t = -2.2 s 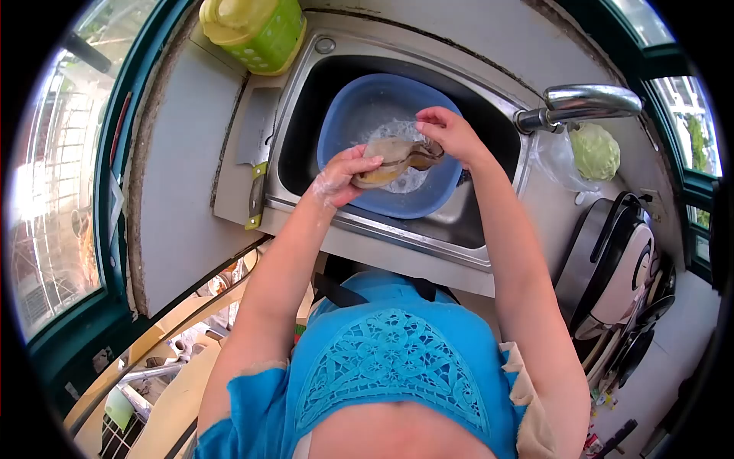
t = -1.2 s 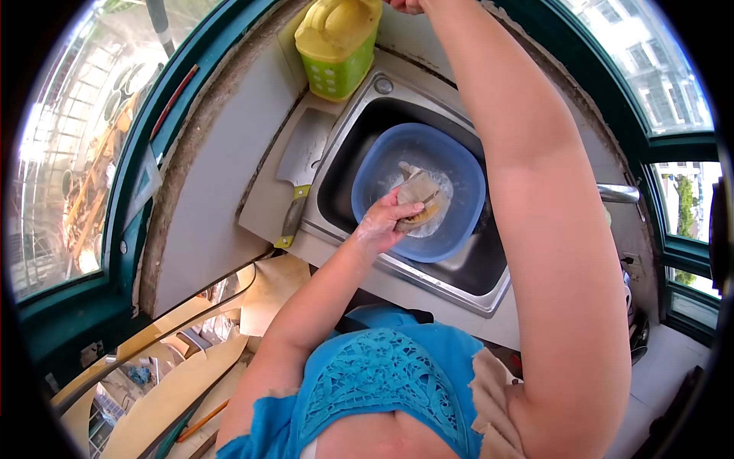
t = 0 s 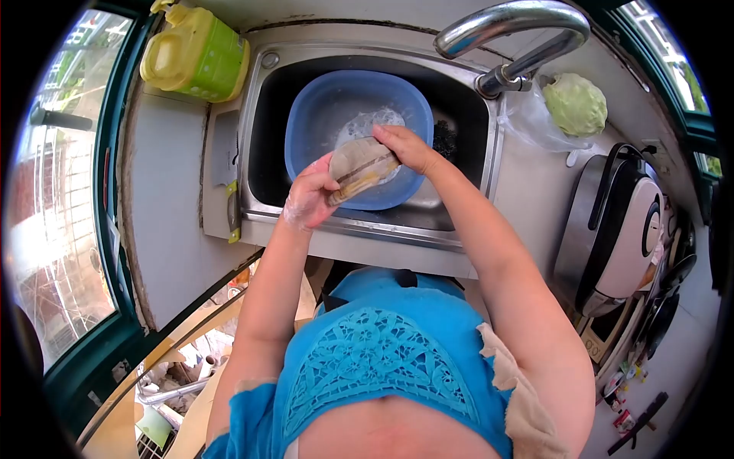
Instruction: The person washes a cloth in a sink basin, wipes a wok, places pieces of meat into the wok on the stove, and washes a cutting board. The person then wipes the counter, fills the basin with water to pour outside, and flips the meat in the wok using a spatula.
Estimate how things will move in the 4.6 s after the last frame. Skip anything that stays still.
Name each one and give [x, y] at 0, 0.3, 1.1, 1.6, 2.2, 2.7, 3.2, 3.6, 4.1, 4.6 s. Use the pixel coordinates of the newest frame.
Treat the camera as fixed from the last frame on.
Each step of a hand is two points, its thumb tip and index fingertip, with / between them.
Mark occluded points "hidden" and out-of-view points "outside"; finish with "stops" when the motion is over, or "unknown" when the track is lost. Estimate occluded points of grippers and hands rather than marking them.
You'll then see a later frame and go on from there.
beige striped cloth: [362, 168] [351, 162] [357, 176] [360, 184] [365, 172] [368, 171] [358, 171] [365, 167] [388, 164] [371, 157]
left hand: [338, 177]/[360, 149] [321, 133]/[335, 142] [336, 137]/[355, 129] [328, 132]/[351, 141] [345, 144]/[356, 138] [347, 137]/[372, 144] [345, 140]/[361, 145] [344, 140]/[367, 144] [352, 149]/[369, 145] [327, 128]/[356, 139]
right hand: [373, 127]/[367, 146] [355, 165]/[362, 158] [346, 127]/[355, 134] [356, 157]/[356, 168] [354, 119]/[362, 131] [377, 115]/[376, 135] [346, 130]/[357, 137] [358, 122]/[364, 137] [320, 166]/[336, 170] [411, 163]/[407, 151]

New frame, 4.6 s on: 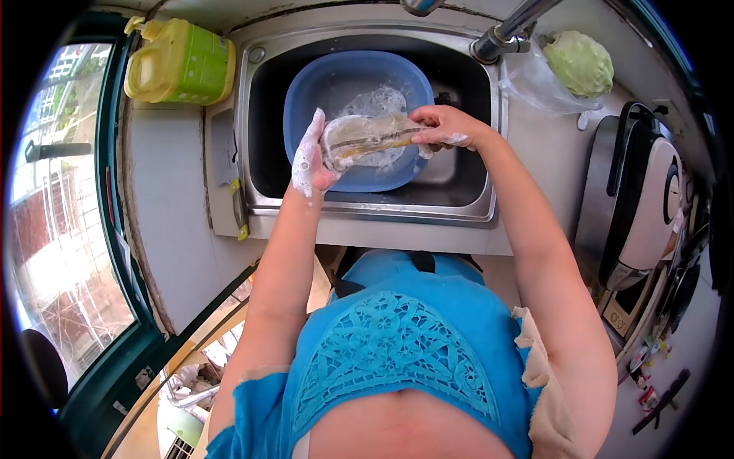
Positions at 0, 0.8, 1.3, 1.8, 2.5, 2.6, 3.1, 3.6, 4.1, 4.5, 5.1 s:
beige striped cloth: [369, 137] [390, 117] [375, 106] [393, 113] [385, 134] [384, 139] [382, 144] [358, 151] [374, 154] [369, 148] [370, 155]
left hand: [319, 113]/[351, 120] [366, 117]/[366, 111] [315, 101]/[318, 99] [329, 122]/[335, 116] [352, 152]/[366, 126] [347, 158]/[372, 124] [364, 111]/[378, 114] [332, 110]/[355, 107] [351, 115]/[368, 114] [341, 109]/[378, 117] [350, 116]/[361, 119]
right hand: [412, 138]/[407, 126] [407, 93]/[399, 95] [435, 85]/[413, 78] [440, 102]/[435, 71] [415, 114]/[408, 88] [407, 102]/[403, 92] [371, 106]/[376, 118] [334, 106]/[353, 116] [354, 80]/[362, 95] [364, 87]/[369, 107] [345, 91]/[356, 106]

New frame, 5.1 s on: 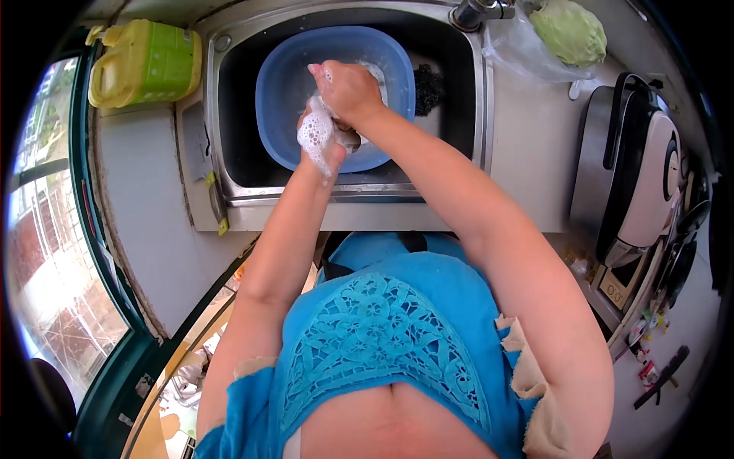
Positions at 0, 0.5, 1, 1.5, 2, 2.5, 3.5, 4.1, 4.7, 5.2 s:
beige striped cloth: [345, 134] [346, 138] [352, 119] [328, 112] [334, 84] [327, 88] [314, 98] [296, 110] [295, 107] [321, 94]
left hand: [321, 94]/[334, 96] [332, 102]/[350, 96] [324, 98]/[355, 92] [290, 84]/[334, 76] [344, 88]/[339, 92] [327, 67]/[325, 45] [294, 60]/[317, 65] [291, 82]/[315, 67] [276, 89]/[319, 74] [297, 94]/[312, 85]
right hand: [312, 69]/[327, 83] [312, 83]/[327, 92] [355, 53]/[364, 63] outside [389, 41]/[393, 63] [280, 19]/[287, 29] [394, 100]/[398, 72] [297, 147]/[308, 135] [297, 114]/[302, 107] [308, 51]/[324, 59]

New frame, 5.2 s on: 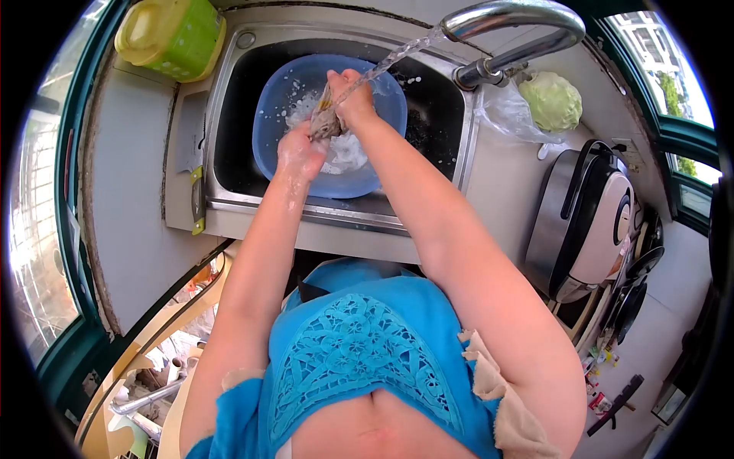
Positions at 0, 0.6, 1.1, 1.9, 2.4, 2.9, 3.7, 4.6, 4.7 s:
beige striped cloth: [326, 118] [339, 133] [341, 132] [524, 102] [486, 112] [340, 105] [306, 94] [225, 137] [226, 138]
blue plastic basin: [329, 126] [329, 126] [329, 126] [329, 126] [329, 126] [329, 126] [330, 126] [357, 108] [372, 107]
left hand: [305, 112]/[319, 107] [325, 99]/[354, 105] [350, 129]/[352, 144] [350, 159]/[345, 155] [361, 174]/[361, 173] [331, 102]/[322, 92] [303, 81]/[309, 89] [217, 121]/[232, 124] [214, 120]/[230, 122]
right hand: [326, 75]/[336, 86] [333, 96]/[334, 103] [339, 110]/[332, 105] [516, 111]/[524, 92] [490, 117]/[485, 103] [356, 109]/[358, 95] [385, 147]/[391, 154] [413, 126]/[423, 125] [428, 123]/[439, 126]

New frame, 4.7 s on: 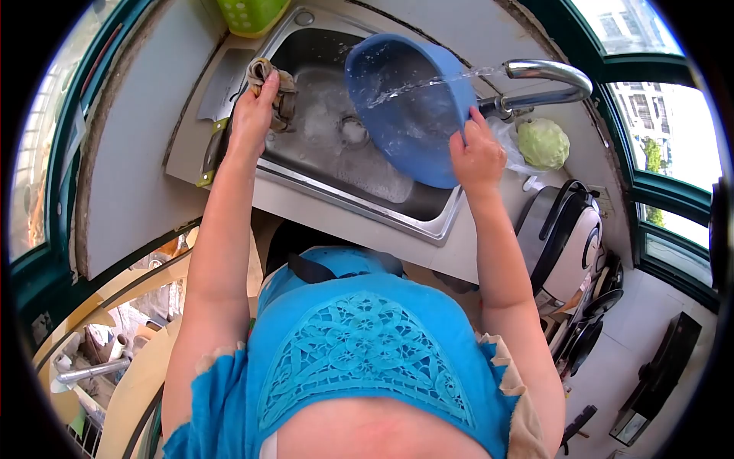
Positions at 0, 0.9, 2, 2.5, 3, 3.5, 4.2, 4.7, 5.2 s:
beige striped cloth: [275, 94] [240, 74] [230, 77] [382, 104] [355, 102] [393, 110] [384, 85] [396, 110] [376, 92]
blue plastic basin: [412, 110] [382, 126] [396, 96] [356, 120] stops
left hand: [275, 72]/[281, 83] [219, 40]/[234, 44] [213, 52]/[233, 48] [382, 93]/[382, 103] [375, 87]/[372, 79] [394, 87]/[390, 84] [390, 106]/[390, 83] [360, 109]/[362, 106] [359, 62]/[358, 61]
right hand: [459, 134]/[467, 138] [466, 125]/[463, 123] [444, 124]/[451, 128] [406, 91]/[402, 85] [354, 105]/[357, 95] [422, 88]/[412, 86] [387, 91]/[377, 83] [422, 60]/[416, 63] [423, 94]/[419, 78]

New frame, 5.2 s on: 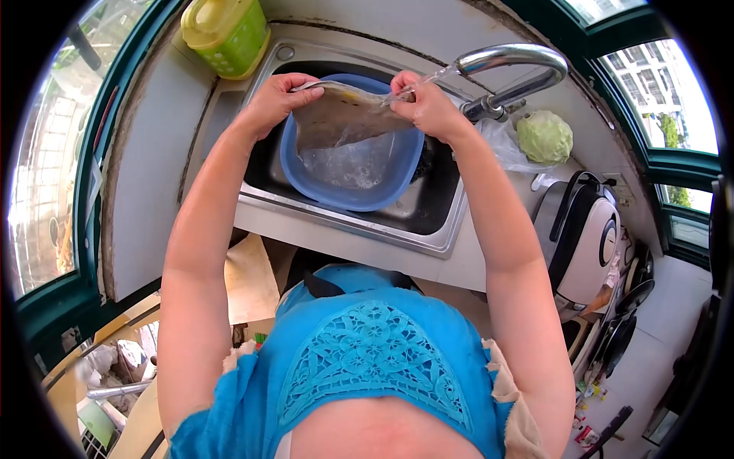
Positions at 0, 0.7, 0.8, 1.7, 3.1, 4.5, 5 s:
beige striped cloth: [346, 117] [337, 154] [341, 153] hidden [335, 139] [340, 136] [343, 122]
left hand: [323, 92]/[325, 90] [332, 114]/[357, 114] [339, 123]/[355, 119] [351, 133]/[355, 130] [335, 113]/[355, 109] [317, 109]/[350, 115] [323, 133]/[321, 124]
right hand: [394, 109]/[388, 95] [320, 186]/[317, 177] [317, 186]/[317, 173] [349, 107]/[359, 107] [317, 164]/[314, 153] [334, 136]/[337, 125] [368, 89]/[364, 101]

